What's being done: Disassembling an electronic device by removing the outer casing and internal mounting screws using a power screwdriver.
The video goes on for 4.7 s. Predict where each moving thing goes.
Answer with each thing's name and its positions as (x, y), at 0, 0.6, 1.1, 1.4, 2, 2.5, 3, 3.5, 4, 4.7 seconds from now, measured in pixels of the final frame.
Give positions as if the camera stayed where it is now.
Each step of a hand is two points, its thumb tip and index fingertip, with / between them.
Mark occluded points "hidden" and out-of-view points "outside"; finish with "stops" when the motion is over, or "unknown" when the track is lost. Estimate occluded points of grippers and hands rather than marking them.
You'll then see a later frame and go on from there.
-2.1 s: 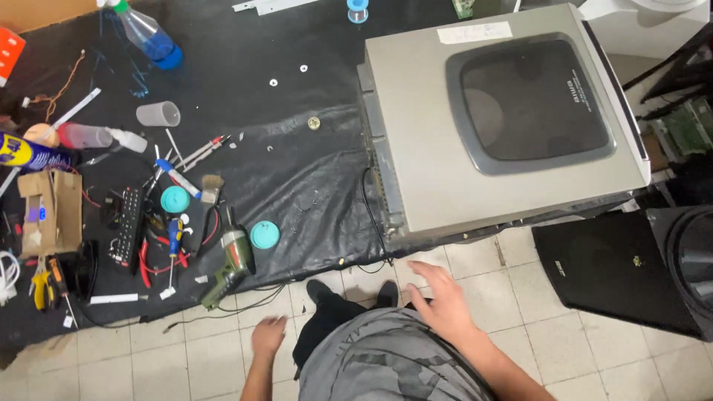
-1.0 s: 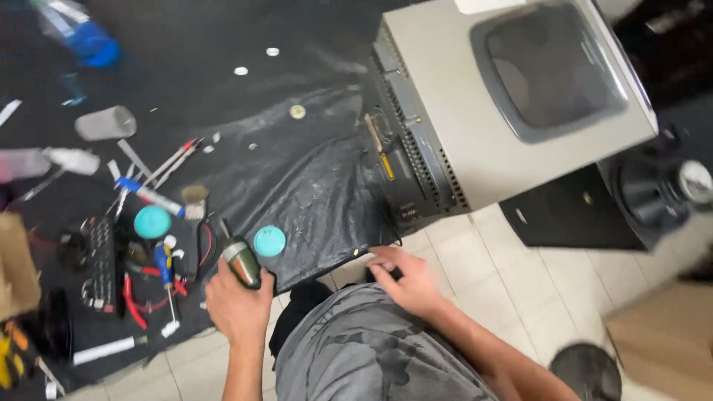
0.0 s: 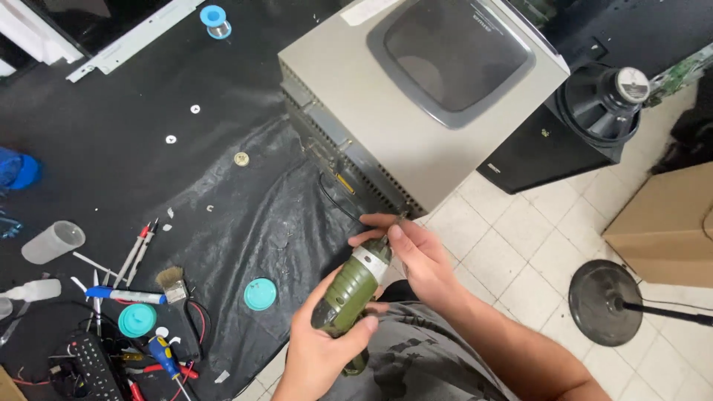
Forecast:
green power screwdriver: (350, 292) (321, 290) (236, 280) (227, 270) (225, 270) (225, 271) (227, 271) (224, 277) (234, 267) (330, 290)
left hand: (373, 317)/(357, 268) (334, 309)/(332, 266) (249, 295)/(218, 259) (238, 287)/(211, 258) (237, 284)/(208, 256) (238, 284)/(208, 256) (239, 284)/(209, 257) (339, 268)/(333, 259) (254, 278)/(223, 268) (341, 297)/(343, 294)
right hand: (392, 228)/(361, 224) (369, 239)/(340, 237) (399, 226)/(446, 197) (383, 218)/(434, 186) (396, 221)/(436, 197) (398, 223)/(438, 201) (397, 223)/(440, 202) (425, 234)/(450, 215) (430, 244)/(426, 237) (360, 256)/(350, 253)

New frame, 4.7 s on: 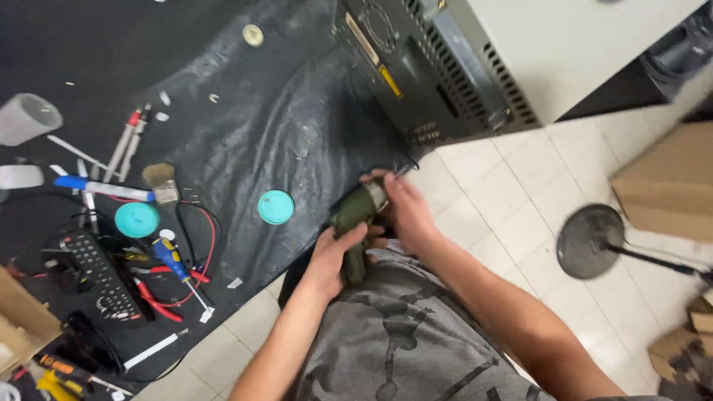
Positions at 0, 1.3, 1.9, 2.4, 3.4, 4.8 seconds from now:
green power screwdriver: (355, 212) (366, 188) (361, 184) stops
left hand: (367, 221)/(364, 217) (376, 193)/(376, 191) (379, 185)/(377, 192) (378, 180)/(376, 190) (384, 177)/(380, 189) (366, 175)/(370, 196)
right hand: (387, 177)/(374, 172) (401, 159)/(398, 153) (401, 162)/(402, 160) (406, 162)/(407, 161) (405, 161)/(407, 161) (411, 152)/(406, 143)

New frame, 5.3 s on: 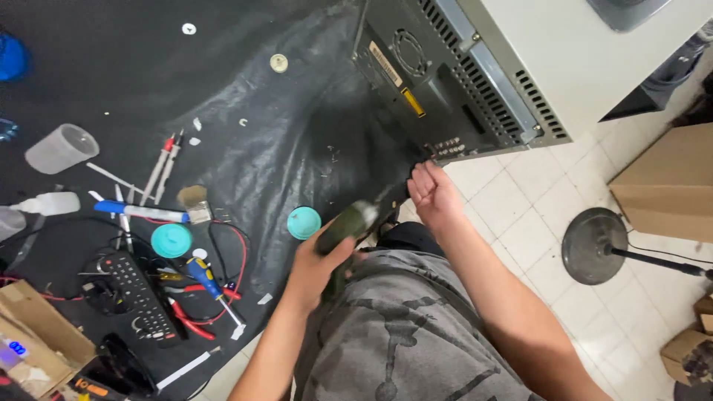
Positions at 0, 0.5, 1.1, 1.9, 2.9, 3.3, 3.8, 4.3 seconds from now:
green power screwdriver: (345, 229) (261, 236) (269, 243) stops
gray vented side panel: hidden hidden hidden (503, 106) (505, 107) (530, 136) (488, 259) (202, 246)
left hand: (355, 237)/(348, 223) (278, 262)/(256, 236) (478, 180)/(445, 174) (453, 161)/(438, 171) (463, 168)/(445, 163) (469, 209)/(453, 216) (400, 323)/(397, 291) (270, 345)/(261, 376)
right hand: (428, 163)/(422, 165) (344, 183)/(345, 175) (499, 161)/(494, 156) (592, 81)/(602, 58) (534, 99)/(553, 75) (555, 103)/(540, 102) (596, 131)/(547, 130) (587, 120)/(537, 126)

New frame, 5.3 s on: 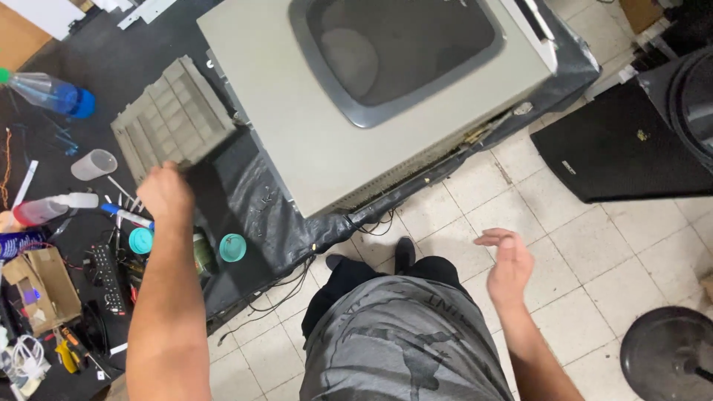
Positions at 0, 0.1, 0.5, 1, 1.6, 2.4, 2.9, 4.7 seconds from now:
gray vented side panel: (174, 120) (176, 123) (173, 140) stops
left hand: (176, 175)/(171, 176) (183, 179)/(178, 182) (242, 208)/(209, 190) (316, 218)/(251, 167) (327, 208)/(251, 153) (327, 202)/(260, 157) (324, 216)/(255, 163) (288, 225)/(251, 206)
right hand: (509, 237)/(484, 232) (478, 232)/(464, 227) (389, 217)/(394, 202) (378, 199)/(387, 199) (375, 192)/(371, 183) (371, 190)/(373, 185) (377, 189)/(374, 186) (430, 197)/(425, 187)

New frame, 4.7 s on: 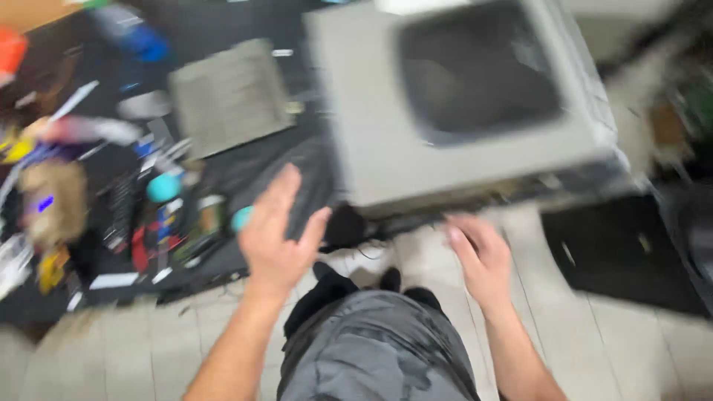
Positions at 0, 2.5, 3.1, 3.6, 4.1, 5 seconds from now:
left hand: (327, 213)/(303, 184) outside unknown
right hand: (452, 232)/(449, 222) outside outside outside outside outside

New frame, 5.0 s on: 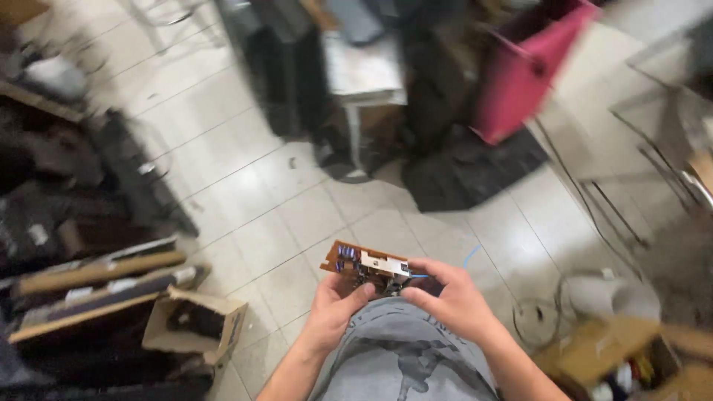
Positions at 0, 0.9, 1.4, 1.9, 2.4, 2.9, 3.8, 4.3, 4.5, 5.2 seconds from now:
small circuit board with blue wire: (368, 265) outside outside outside outside outside outside outside outside outside
left hand: (372, 285)/(375, 274) outside/(17, 56) outside outside outside outside outside outside outside outside
right hand: (404, 293)/(401, 266) (63, 36)/(37, 17) outside outside outside outside outside outside outside outside

